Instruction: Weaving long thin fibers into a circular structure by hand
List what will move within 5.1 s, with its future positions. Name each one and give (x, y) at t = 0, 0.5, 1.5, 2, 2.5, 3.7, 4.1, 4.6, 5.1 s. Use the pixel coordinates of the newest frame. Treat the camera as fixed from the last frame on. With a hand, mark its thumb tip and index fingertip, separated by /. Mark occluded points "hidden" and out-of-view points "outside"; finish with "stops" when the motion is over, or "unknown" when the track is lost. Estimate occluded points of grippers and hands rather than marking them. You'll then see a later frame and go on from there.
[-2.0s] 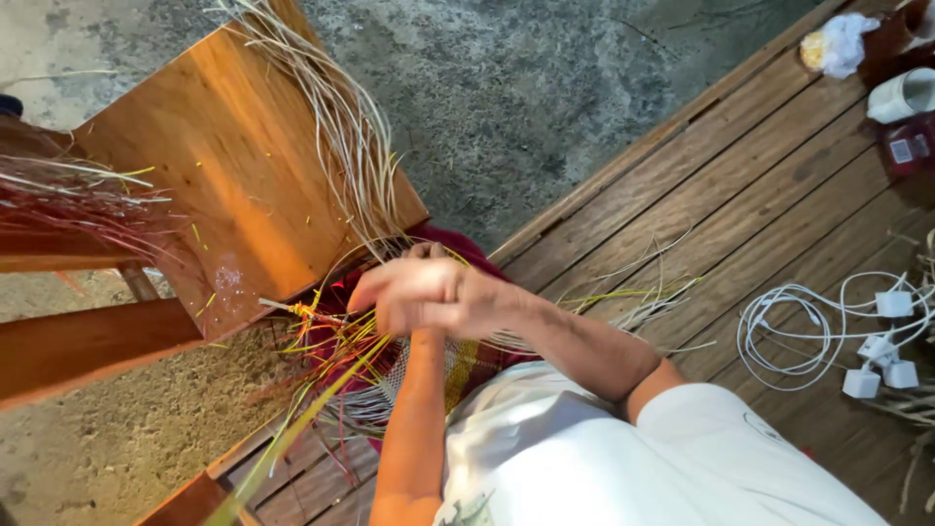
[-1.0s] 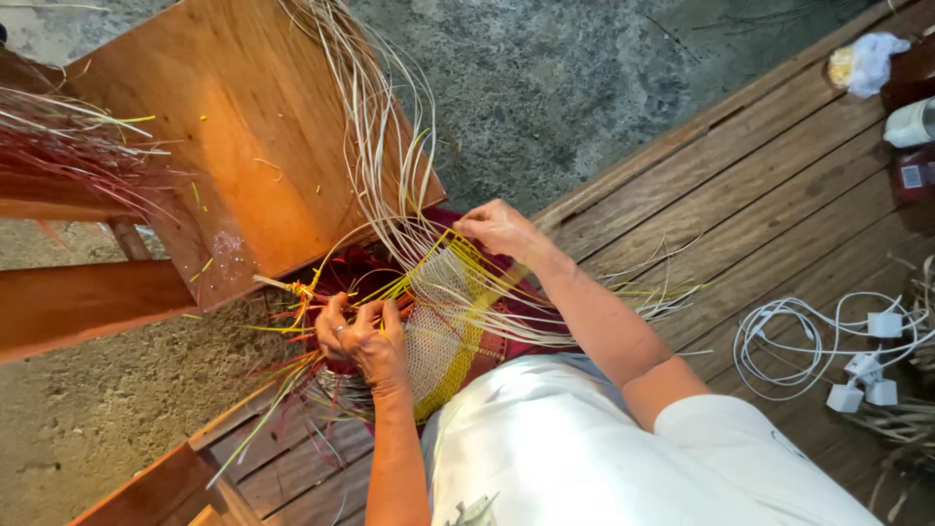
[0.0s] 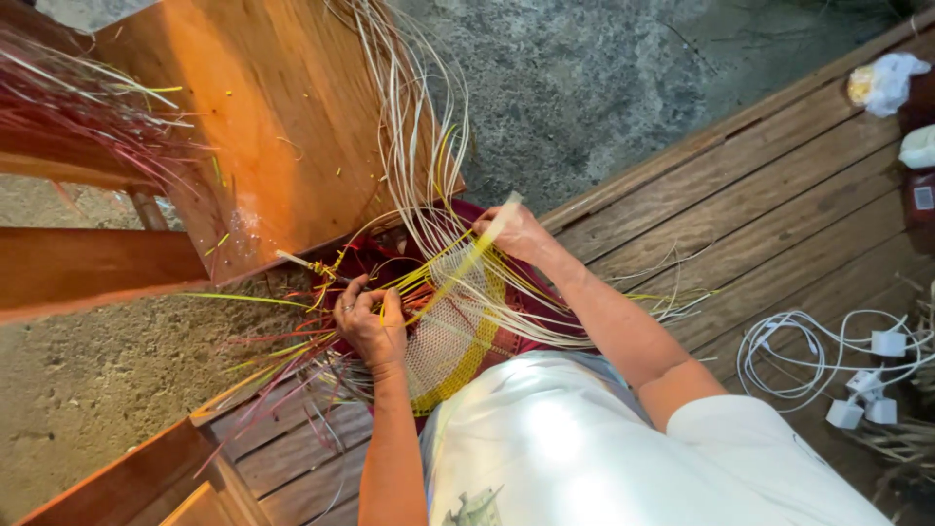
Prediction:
circular woven fiber piece: (446, 319) (436, 324) (428, 327) stops
left hand: (396, 291)/(386, 295) (384, 299)/(377, 297) (353, 327)/(350, 322) (359, 382)/(355, 384) (395, 297)/(386, 280) (336, 329)/(333, 326) (339, 309)/(334, 307) (355, 293)/(346, 298) (350, 306)/(340, 307)
right hand: (477, 230)/(475, 224) (392, 293)/(395, 286) (391, 284)/(390, 279) (391, 284)/(388, 280) (394, 289)/(388, 287) (389, 294)/(391, 289) (382, 297)/(391, 293) (384, 294)/(389, 289) (389, 297)/(392, 283)

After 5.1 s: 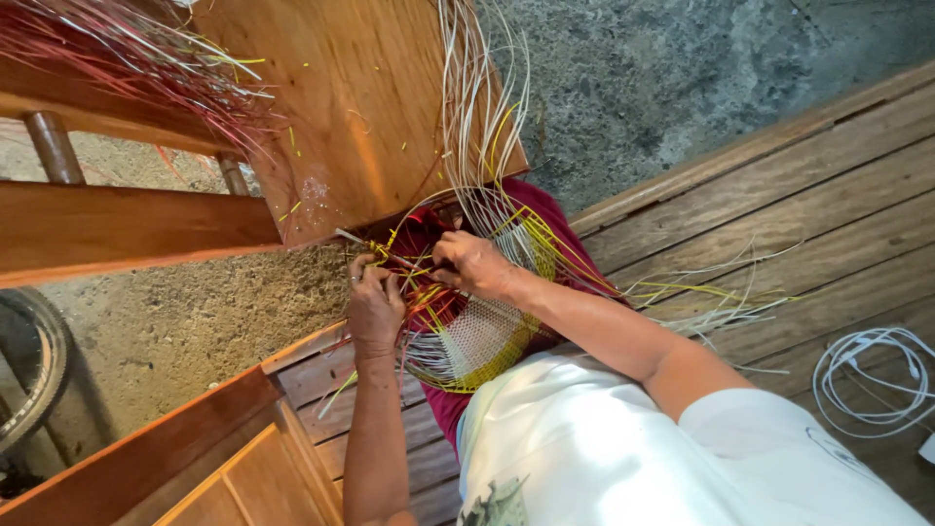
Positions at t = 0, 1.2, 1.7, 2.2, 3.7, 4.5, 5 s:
left hand: (397, 280)/(388, 280) (395, 294)/(387, 293) (392, 300)/(386, 301) (387, 287)/(382, 287) (382, 346)/(379, 348) (385, 354)/(384, 353) (389, 353)/(388, 352)
right hand: (435, 275)/(439, 261) (430, 280)/(423, 265) (432, 276)/(420, 267) (430, 297)/(431, 289) (425, 290)/(433, 283) (424, 363)/(418, 355) (397, 348)/(396, 341)

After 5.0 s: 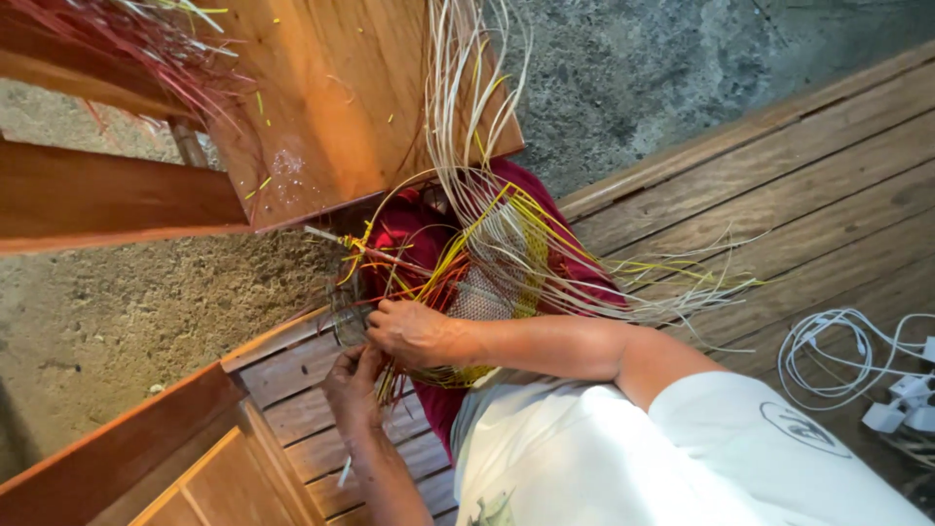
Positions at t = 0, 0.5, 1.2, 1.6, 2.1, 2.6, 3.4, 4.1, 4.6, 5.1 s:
circular woven fiber piece: (470, 295) (477, 301) (469, 298) (474, 296) (453, 313) (457, 323) (454, 327) (445, 322) (449, 327) (450, 329)
left hand: (370, 350)/(369, 348) (380, 343)/(381, 337) (379, 344)/(382, 340) (382, 345)/(385, 340) (365, 347)/(367, 344) (349, 345)/(349, 342) (341, 327)/(341, 326) (336, 340)/(333, 336) (345, 337)/(339, 338) (335, 335)/(337, 337)
right hand: (383, 344)/(382, 336) (383, 334)/(385, 331) (382, 344)/(389, 331) (385, 342)/(388, 335) (423, 257)/(426, 255) (438, 292)/(439, 284) (450, 307)/(451, 298) (465, 282)/(462, 273) (464, 285)/(465, 278) (466, 294)/(461, 289)

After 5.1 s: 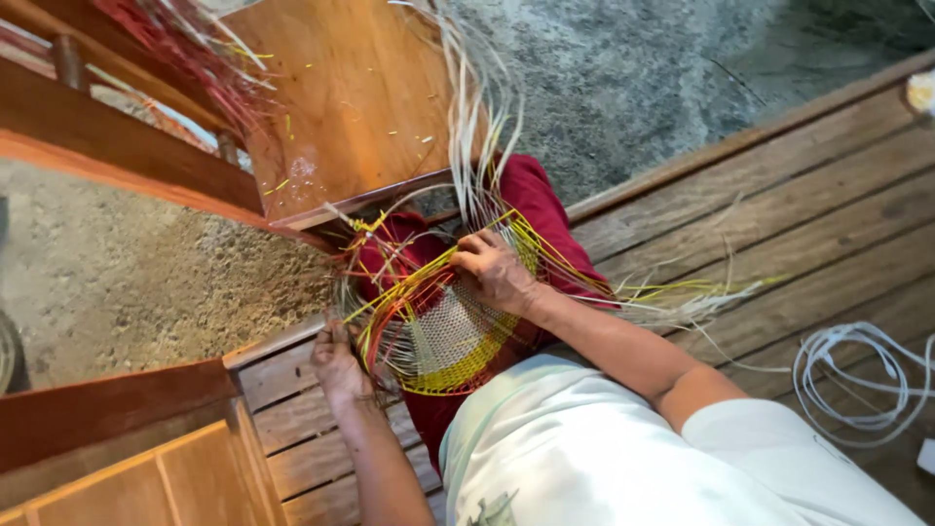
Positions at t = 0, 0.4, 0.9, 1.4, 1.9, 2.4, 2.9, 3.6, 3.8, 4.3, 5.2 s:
circular woven fiber piece: (444, 313) (434, 323) (432, 328) (437, 317) (438, 285) (441, 246) (446, 246) (448, 270) (455, 257) (453, 273) (456, 264)
left hand: (339, 323)/(341, 324) (319, 333)/(326, 334) (338, 337)/(338, 335) (195, 347)/(201, 341) (364, 281)/(357, 285) (380, 236)/(371, 231) (385, 233)/(378, 227) (382, 243)/(374, 239) (368, 244)/(367, 241) (368, 247)/(369, 246) (378, 238)/(379, 240)
right hand: (457, 272)/(452, 266) (345, 292)/(328, 290) (349, 311)/(353, 310) (358, 314)/(360, 315) (359, 273)/(359, 272) (351, 231)/(355, 219) (332, 224)/(336, 213) (342, 218)/(343, 214) (277, 184)/(293, 168) (409, 231)/(412, 236) (403, 241)/(410, 240)

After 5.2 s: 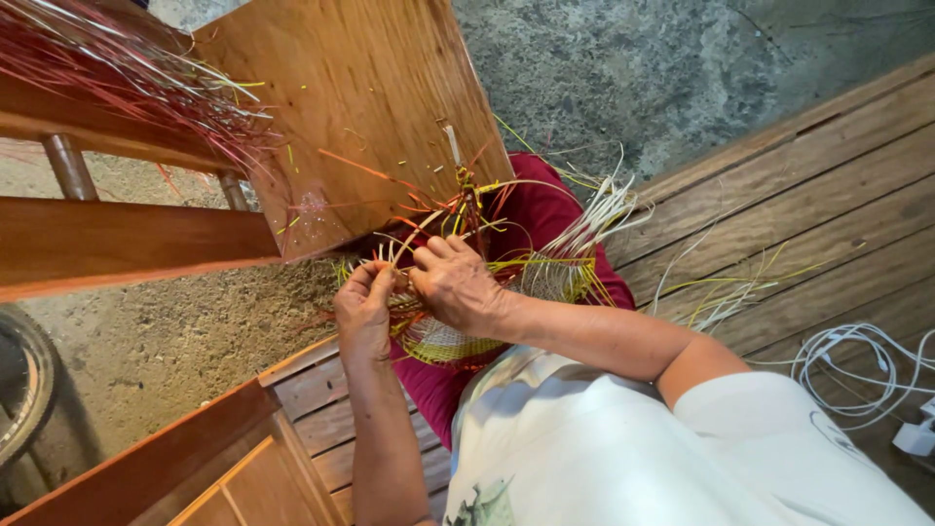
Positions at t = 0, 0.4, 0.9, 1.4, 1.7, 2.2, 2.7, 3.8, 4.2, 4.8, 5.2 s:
left hand: (389, 270)/(390, 269) (390, 269)/(389, 268) (399, 272)/(388, 266) (394, 269)/(399, 268) (393, 270)/(396, 266) (399, 275)/(397, 267) (403, 273)/(397, 266) (410, 273)/(403, 263) (404, 267)/(397, 258) stops
right hand: (415, 282)/(423, 280) (388, 276)/(396, 273) (380, 223)/(396, 229) (419, 264)/(415, 261) (421, 268)/(418, 268) (431, 276)/(420, 276) (428, 269)/(429, 265) (425, 271)/(430, 267) (439, 296)/(455, 297) (462, 335)/(453, 338) (438, 291)/(447, 296)

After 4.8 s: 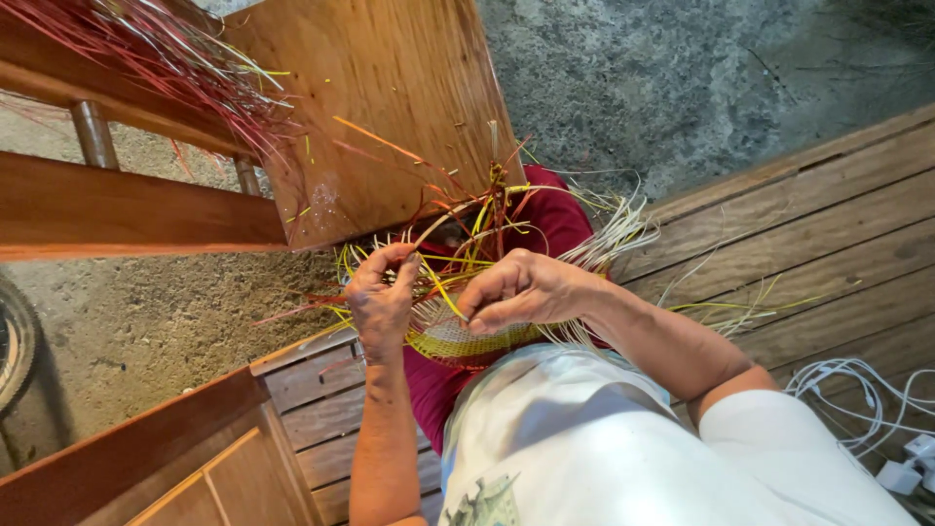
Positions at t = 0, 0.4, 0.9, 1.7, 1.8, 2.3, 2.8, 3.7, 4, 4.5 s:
circular woven fiber piece: (476, 300) (475, 299) (473, 300) (469, 300) (468, 300) (468, 300) (466, 302) (476, 300) (473, 305) (458, 306)
left hand: (418, 258)/(411, 248) (412, 260)/(415, 250) (410, 261)/(411, 249) (408, 261)/(406, 248) (407, 261)/(407, 249) (411, 259)/(407, 248) (408, 259)/(401, 246) (425, 265)/(421, 261) (426, 271)/(422, 267) (370, 284)/(367, 278)
right hand: (478, 329)/(470, 331) (456, 284)/(464, 290) (436, 278)/(444, 282) (422, 278)/(435, 282) (422, 277)/(435, 281) (430, 267)/(430, 261) (412, 260)/(420, 262) (288, 215)/(293, 210) (237, 226)/(232, 224) (387, 230)/(371, 204)

